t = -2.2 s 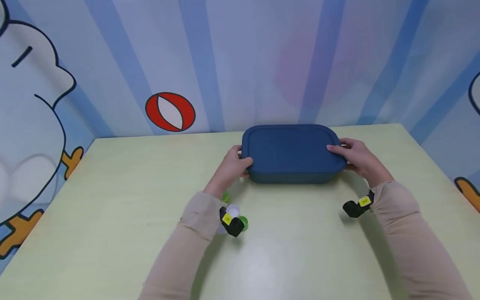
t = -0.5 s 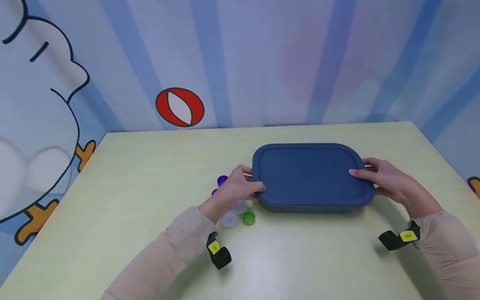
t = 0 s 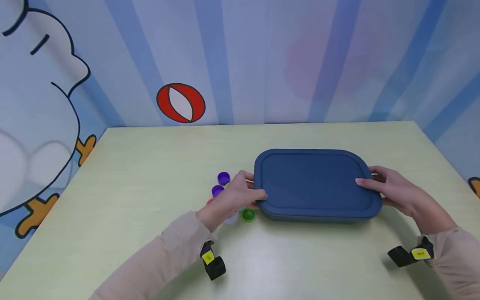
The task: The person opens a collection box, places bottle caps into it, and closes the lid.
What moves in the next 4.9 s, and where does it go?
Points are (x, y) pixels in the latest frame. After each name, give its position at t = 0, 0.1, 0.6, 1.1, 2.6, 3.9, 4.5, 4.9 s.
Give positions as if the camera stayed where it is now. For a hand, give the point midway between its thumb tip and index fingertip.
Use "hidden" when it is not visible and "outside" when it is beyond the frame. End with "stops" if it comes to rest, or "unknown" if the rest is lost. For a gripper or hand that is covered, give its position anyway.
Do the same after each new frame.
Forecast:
dark blue plastic box: (316, 210) (317, 212) (320, 222) (321, 234) (325, 261) (332, 260) stops
dark blue box lid: (317, 183) (318, 184) (320, 192) (322, 202) (326, 227) stops
left hand: (260, 184) (259, 187) (262, 193) (261, 202) (261, 225) (261, 213) stops
right hand: (351, 172) (351, 175) (354, 181) (358, 189) (364, 210) (370, 205) stops

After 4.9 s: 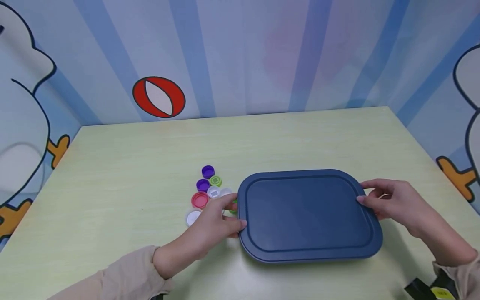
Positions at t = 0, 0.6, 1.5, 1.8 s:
dark blue box lid: (309, 214) (310, 214) (310, 192) (308, 174)
left hand: (245, 204) (246, 204) (243, 184) (242, 169)
right hand: (348, 188) (349, 187) (351, 168) (348, 151)

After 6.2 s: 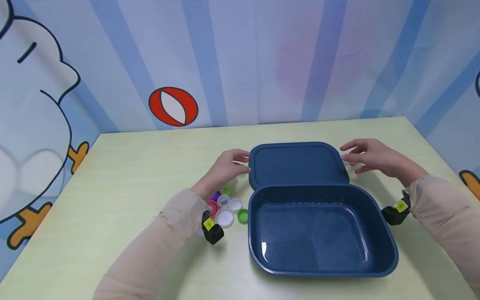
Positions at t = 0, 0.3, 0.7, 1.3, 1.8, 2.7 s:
left hand: (249, 161) (242, 161) (234, 164) (217, 168) (203, 175) (205, 175)
right hand: (332, 153) (337, 160) (346, 175) (350, 191) (351, 197) (353, 201)

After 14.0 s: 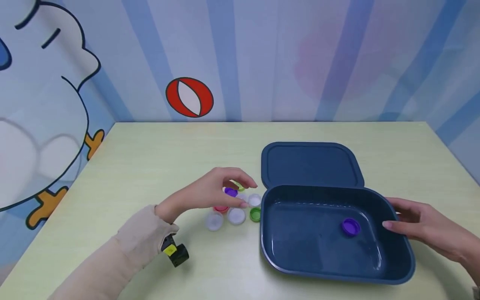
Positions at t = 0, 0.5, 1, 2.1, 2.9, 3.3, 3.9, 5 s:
large white bottle cap: (215, 222) (215, 222) (215, 222) (216, 222) (212, 213) (213, 212) (221, 211) (264, 208)
left hand: (250, 192) (226, 201) (213, 212) (220, 217) (217, 210) (218, 209) (226, 209) (265, 207)

